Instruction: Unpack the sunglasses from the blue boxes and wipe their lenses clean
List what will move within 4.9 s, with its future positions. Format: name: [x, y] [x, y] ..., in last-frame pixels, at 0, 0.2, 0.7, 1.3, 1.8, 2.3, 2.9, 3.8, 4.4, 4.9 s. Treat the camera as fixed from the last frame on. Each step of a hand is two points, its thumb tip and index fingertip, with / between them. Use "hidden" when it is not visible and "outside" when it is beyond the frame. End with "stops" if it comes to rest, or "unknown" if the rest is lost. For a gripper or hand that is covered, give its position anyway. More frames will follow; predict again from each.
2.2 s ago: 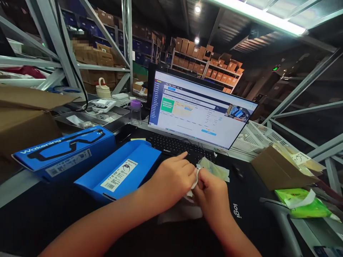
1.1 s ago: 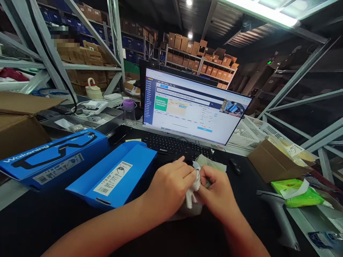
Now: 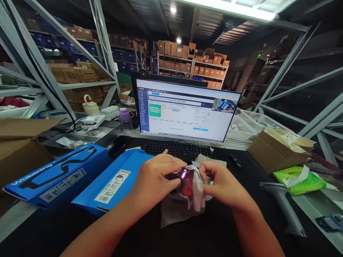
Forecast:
red-lens sunglasses: [185, 182] [191, 187] [187, 185] [184, 172] [188, 154] [202, 158] [199, 168] [196, 159] [193, 166] [188, 179]
light grey cleaning cloth: [198, 187] [205, 188] [201, 190] [193, 181] [195, 182] [209, 179] [208, 169] [195, 174] [227, 157] [201, 202]
left hand: [176, 173]/[188, 168] [175, 178]/[190, 172] [174, 177]/[189, 172] [182, 170]/[193, 164] [182, 181]/[188, 169] [184, 183]/[199, 172] [195, 180]/[196, 174] [185, 171]/[184, 178] [180, 173]/[186, 176] [191, 191]/[189, 198]
right hand: [199, 187]/[206, 180] [207, 196]/[219, 188] [197, 197]/[213, 189] [196, 180]/[206, 187] [195, 182]/[207, 178] [213, 160]/[227, 165] [214, 155]/[213, 154] [189, 170]/[203, 178] [227, 156]/[231, 160] [202, 194]/[213, 194]

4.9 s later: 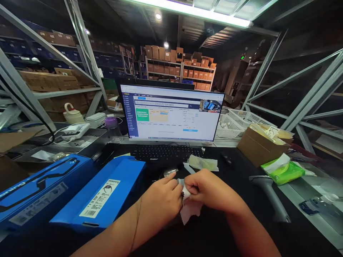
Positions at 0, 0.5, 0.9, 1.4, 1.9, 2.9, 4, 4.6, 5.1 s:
red-lens sunglasses: [176, 182] [186, 205] [187, 193] [184, 188] [180, 179] [164, 154] [178, 153] [182, 168] [181, 162]
light grey cleaning cloth: [189, 203] [199, 207] [204, 191] [201, 181] [197, 189] [189, 167] [178, 170] [194, 162] [204, 164]
left hand: [180, 194]/[178, 201] [183, 204]/[181, 207] [181, 197]/[178, 198] [181, 191]/[181, 185] [184, 190]/[183, 193] [164, 165]/[159, 166] [165, 174]/[171, 164] [170, 175]/[177, 166] [172, 175]/[176, 166]
right hand: [191, 195]/[200, 194] [194, 210]/[212, 198] [201, 188]/[215, 176] [195, 179]/[205, 166] [186, 188]/[198, 176] [200, 152]/[186, 150] [172, 171]/[182, 174] [191, 156]/[203, 162] [200, 145]/[206, 151]

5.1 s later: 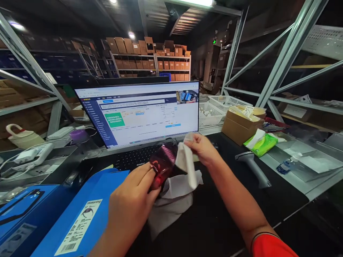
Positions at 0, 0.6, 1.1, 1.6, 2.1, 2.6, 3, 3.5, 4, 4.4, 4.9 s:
red-lens sunglasses: [163, 163] [80, 161] [79, 157] [54, 161] [63, 158] [75, 157] [74, 158] [72, 157] [63, 156] [81, 160] [89, 160]
light grey cleaning cloth: [187, 158] [215, 165] stops
narrow white temple sleeve: hidden [176, 162] [177, 152] [176, 166] [168, 161] [180, 159] [179, 162] [172, 153] [168, 158] [182, 150] [182, 153]
left hand: [155, 179]/[158, 169] [108, 168]/[102, 157] [89, 157]/[97, 154] [66, 162]/[74, 159] [80, 160]/[82, 156] [88, 164]/[91, 157] [90, 162]/[92, 156] [87, 162]/[91, 156] [81, 160]/[85, 155] [95, 164]/[100, 159] [104, 163]/[109, 158]
right hand: [182, 140]/[189, 144] [174, 160]/[175, 154] [175, 148]/[175, 153] [172, 166]/[172, 165] [166, 161]/[170, 167] [172, 164]/[171, 165] [171, 158]/[173, 169] [174, 155]/[178, 164] [163, 154]/[165, 158] [176, 142]/[178, 147] [177, 142]/[179, 148]

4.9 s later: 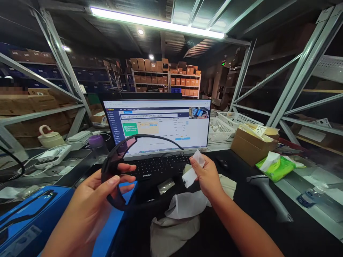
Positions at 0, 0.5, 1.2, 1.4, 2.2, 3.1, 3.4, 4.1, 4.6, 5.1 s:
red-lens sunglasses: [113, 167] [122, 165] [126, 166] [132, 167] [142, 171] [170, 177] [166, 176] [206, 165] [210, 162] [199, 164]
narrow white temple sleeve: [193, 168] [191, 167] [188, 169] [186, 175] [187, 185] [179, 183] [172, 184] [202, 177] [210, 166] [197, 170]
white translucent protective bag: [186, 204] [186, 204] [186, 204] [186, 204] [186, 204] [186, 204] [186, 204] [186, 204] [172, 174] [150, 198]
left hand: [125, 172]/[127, 167] [133, 169]/[137, 165] [136, 172]/[139, 168] [140, 173]/[144, 169] [147, 175]/[152, 173] [169, 196]/[170, 190] [167, 192]/[165, 194] [168, 190]/[163, 167] [159, 169]/[159, 172] [164, 201]/[161, 209]
right hand: [190, 157]/[190, 163] [186, 173]/[188, 169] [174, 184]/[172, 183] [165, 194]/[161, 191] [148, 222]/[150, 240] [203, 168]/[199, 158] [188, 197]/[166, 177] [221, 163]/[220, 167] [224, 153]/[220, 156] [214, 160]/[213, 166]

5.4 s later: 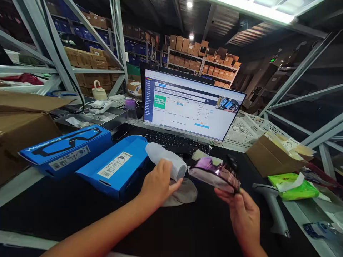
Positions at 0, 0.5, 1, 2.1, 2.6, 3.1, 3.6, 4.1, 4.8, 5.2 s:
red-lens sunglasses: [215, 176] [194, 193] [170, 200] [173, 182] hidden hidden hidden hidden hidden hidden
narrow white temple sleeve: [210, 179] [196, 192] [179, 208] hidden hidden hidden hidden hidden hidden hidden
white translucent protective bag: [166, 160] [166, 160] [144, 169] [157, 169] [162, 167] [219, 156] [230, 162] [239, 168] [207, 213] [209, 211]
grey drawstring pouch: [182, 193] [182, 193] [182, 193] [182, 193] [179, 190] [177, 187] [183, 187] [188, 188] [189, 183] [187, 183]
left hand: [178, 176]/[172, 169] [173, 178]/[173, 186] [154, 186]/[153, 196] [156, 194]/[159, 199] [166, 190]/[162, 203] [191, 201]/[188, 203] unknown
right hand: [236, 192]/[225, 186] [210, 215]/[202, 201] [192, 220]/[180, 214] [176, 194]/[169, 191] [173, 187]/[167, 185] [223, 168]/[222, 167] [238, 172]/[237, 167] [246, 176]/[245, 171] [214, 233]/[208, 217] [207, 227]/[204, 210]

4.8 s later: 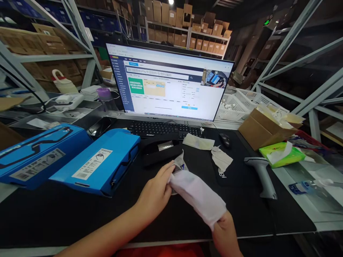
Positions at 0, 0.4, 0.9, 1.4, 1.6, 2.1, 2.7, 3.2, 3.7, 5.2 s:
grey drawstring pouch: [178, 170] [174, 171] [172, 182] [183, 194] [185, 184] [186, 183] [213, 151] [162, 166] [166, 167] [176, 169]
black glasses case: [162, 152] [162, 152] [162, 152] [162, 152] [162, 152] [162, 152] [165, 163] [172, 182] [171, 180] [175, 177]
clear yellowish plastic packet: [199, 142] [199, 142] [199, 142] [199, 142] [199, 142] [199, 142] [199, 142] [199, 142] [199, 142] [196, 134]
left hand: [164, 183]/[176, 167] [170, 194]/[186, 172] [172, 222]/[196, 211] [163, 233]/[162, 232] [163, 227]/[162, 227] [167, 184]/[164, 188] [152, 170]/[162, 168] [158, 185]/[168, 183] [154, 184]/[161, 175] [164, 148]/[164, 142]
right hand: [206, 212]/[199, 198] [198, 209]/[193, 194] [190, 197]/[184, 184] [197, 217]/[200, 218] [218, 183]/[215, 184] [206, 173]/[205, 166] [208, 159]/[214, 138] [170, 174]/[162, 162] [164, 176]/[154, 163] [208, 132]/[207, 129]

